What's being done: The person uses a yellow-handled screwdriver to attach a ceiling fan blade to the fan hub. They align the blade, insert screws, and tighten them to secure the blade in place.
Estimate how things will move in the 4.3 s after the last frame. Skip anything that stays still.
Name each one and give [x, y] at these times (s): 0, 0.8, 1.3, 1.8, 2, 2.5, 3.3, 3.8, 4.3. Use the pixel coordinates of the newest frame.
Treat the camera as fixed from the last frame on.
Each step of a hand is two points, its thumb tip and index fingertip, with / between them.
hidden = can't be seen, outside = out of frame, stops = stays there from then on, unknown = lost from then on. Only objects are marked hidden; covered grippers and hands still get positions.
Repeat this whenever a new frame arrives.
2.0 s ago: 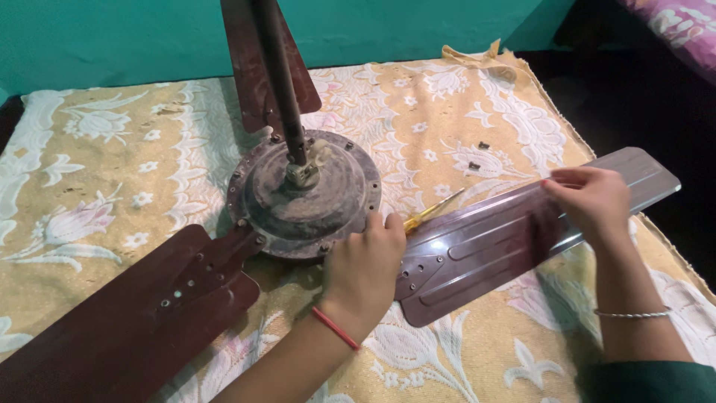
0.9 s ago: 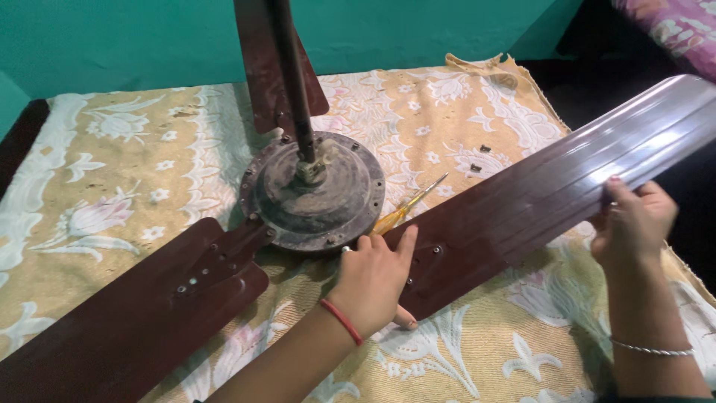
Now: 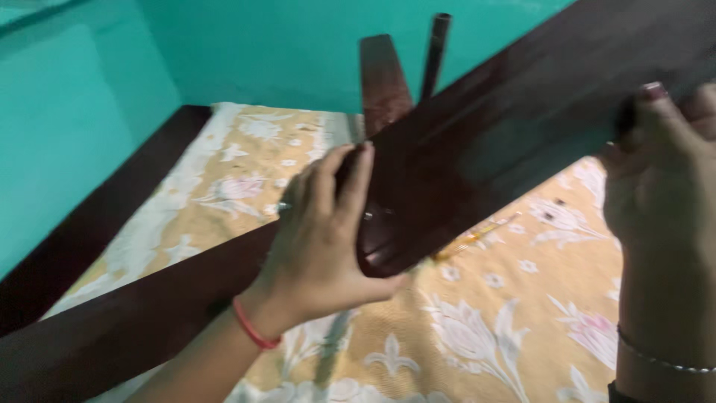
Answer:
loose brown fan blade: [520, 123] [243, 124] [244, 181] [245, 186] [253, 183] [243, 190] stops
ceiling fan hub with downrod and two blades: [405, 168] [405, 168] [405, 168] [405, 168] [405, 168] [405, 168] [405, 168] [419, 198] [412, 196]
yellow-handled screwdriver: [470, 237] [470, 237] [470, 237] [470, 237] [470, 237] [470, 237] [470, 237] [470, 237] [492, 263]
left hand: [401, 273]/[361, 147] [220, 218]/[161, 150] [238, 249]/[186, 196] [229, 260]/[185, 202] [232, 256]/[192, 207] [333, 198]/[321, 169] [422, 177]/[402, 144] [441, 163]/[426, 152] [439, 115]/[433, 136]
right hand: [646, 95]/[655, 87] [318, 237]/[298, 214] [282, 233]/[279, 207] [288, 236]/[289, 207] [299, 235]/[299, 205] [389, 227]/[377, 201] [470, 259]/[461, 238] [491, 259]/[483, 239] [488, 270]/[478, 253]

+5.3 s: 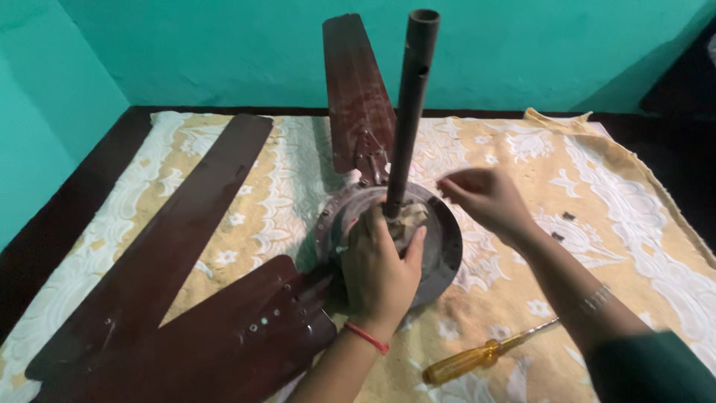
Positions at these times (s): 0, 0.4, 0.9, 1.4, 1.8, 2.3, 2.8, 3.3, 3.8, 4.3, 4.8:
ceiling fan hub with downrod and two blades: [389, 244] [391, 246] [387, 248] [389, 250] [391, 248] [377, 245] [378, 252] [389, 260] [386, 256] stops
left hand: [420, 227]/[385, 198] [408, 222]/[387, 203] [402, 229]/[388, 201] [408, 225]/[381, 195] [406, 228]/[397, 192] [392, 216]/[388, 198] [400, 232]/[394, 215] [411, 246]/[402, 214] [410, 234]/[399, 197] [396, 232]/[393, 206] [404, 243]/[400, 205]
right hand: [444, 185]/[441, 184] [398, 144]/[400, 148] [434, 161]/[435, 164] [457, 191]/[449, 185] [448, 169]/[442, 166] [465, 181]/[462, 178] [496, 235]/[501, 231] [524, 290]/[519, 308] [523, 290]/[473, 191] [518, 319]/[485, 221] [508, 345]/[494, 236]

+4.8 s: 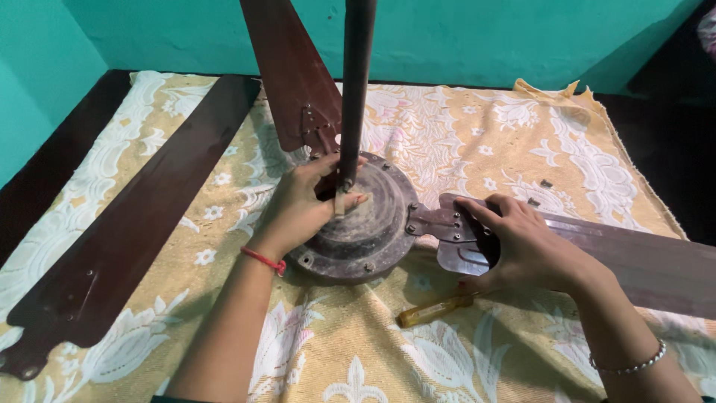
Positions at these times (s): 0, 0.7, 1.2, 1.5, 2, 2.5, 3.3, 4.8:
yellow-handled screwdriver: [461, 300] [461, 300] [461, 300] [460, 301] [403, 251] [359, 210] [427, 104] [425, 124]
left hand: [366, 200]/[363, 164] [414, 228]/[410, 222] [436, 337]/[415, 308] [431, 316]/[424, 294] [389, 237]/[388, 221] [351, 178]/[317, 135] [451, 93]/[444, 55] [446, 114]/[442, 50]
right hand: [464, 295]/[458, 196] [419, 257]/[416, 241] [423, 259]/[419, 239] [424, 259]/[422, 242] [428, 233]/[412, 227] [395, 273]/[392, 255] [434, 229]/[436, 212] [481, 293]/[451, 182]

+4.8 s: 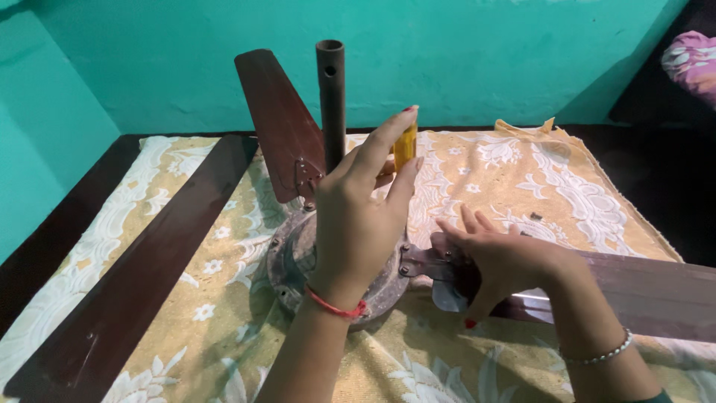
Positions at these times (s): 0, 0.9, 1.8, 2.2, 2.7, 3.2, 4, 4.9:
yellow-handled screwdriver: [405, 170] [401, 182] [445, 149] [444, 151] [428, 145] [390, 167] [413, 175] [413, 176]
left hand: [420, 162]/[410, 110] [415, 163]/[405, 112] [462, 142]/[474, 103] [464, 142]/[472, 107] [438, 143]/[441, 94] [382, 130]/[370, 77] [417, 140]/[411, 95] [417, 141]/[413, 100]

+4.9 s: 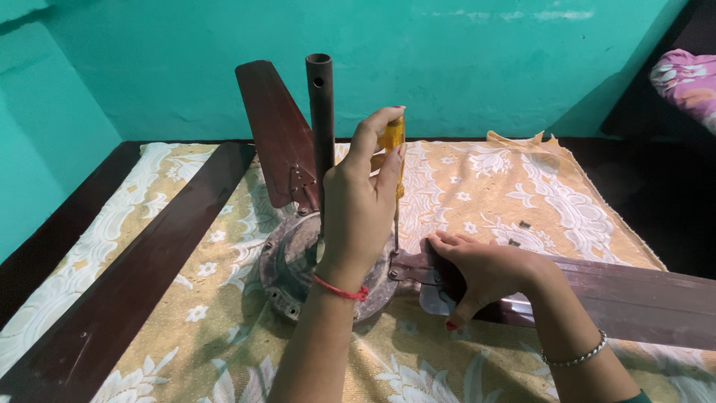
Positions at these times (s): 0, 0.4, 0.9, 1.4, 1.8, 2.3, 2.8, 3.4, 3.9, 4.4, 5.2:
yellow-handled screwdriver: [397, 179] [402, 181] [399, 180] [410, 184] [415, 183] [414, 147] [413, 150] [417, 148] [426, 178] [422, 164] [415, 169]
left hand: [400, 146]/[397, 107] [405, 149]/[401, 109] [402, 146]/[396, 105] [411, 149]/[416, 118] [425, 147]/[429, 110] [430, 143]/[429, 111] [422, 150]/[425, 112] [427, 151]/[424, 116] [450, 160]/[454, 124] [443, 159]/[446, 123] [427, 156]/[433, 115]
right hand: [457, 333]/[437, 233] [459, 334]/[436, 232] [457, 333]/[437, 232] [459, 333]/[437, 232] [457, 332]/[433, 231] [466, 337]/[431, 235] [442, 255]/[453, 256] [446, 246]/[458, 233] [477, 235]/[483, 220] [596, 303]/outside [501, 293]/[489, 290]

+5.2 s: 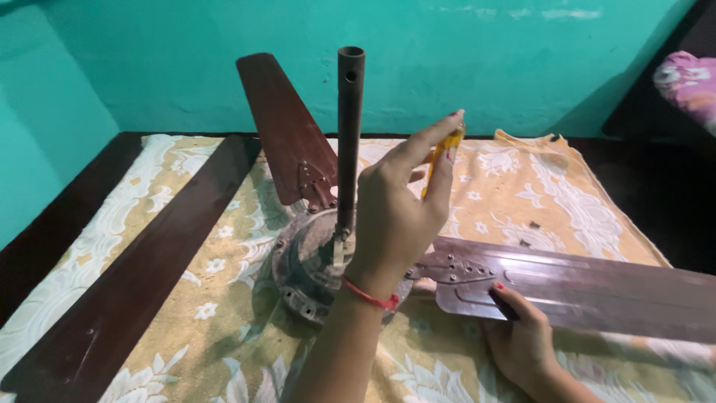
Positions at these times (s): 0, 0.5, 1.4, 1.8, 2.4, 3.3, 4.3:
yellow-handled screwdriver: [436, 166] [438, 177] [434, 176] [439, 174] [434, 155] stops
left hand: [449, 153]/[458, 112] [447, 141]/[450, 106] [447, 140]/[450, 96] [456, 138]/[457, 98] [444, 141]/[443, 104] [443, 144]/[445, 99] [444, 142]/[438, 98]

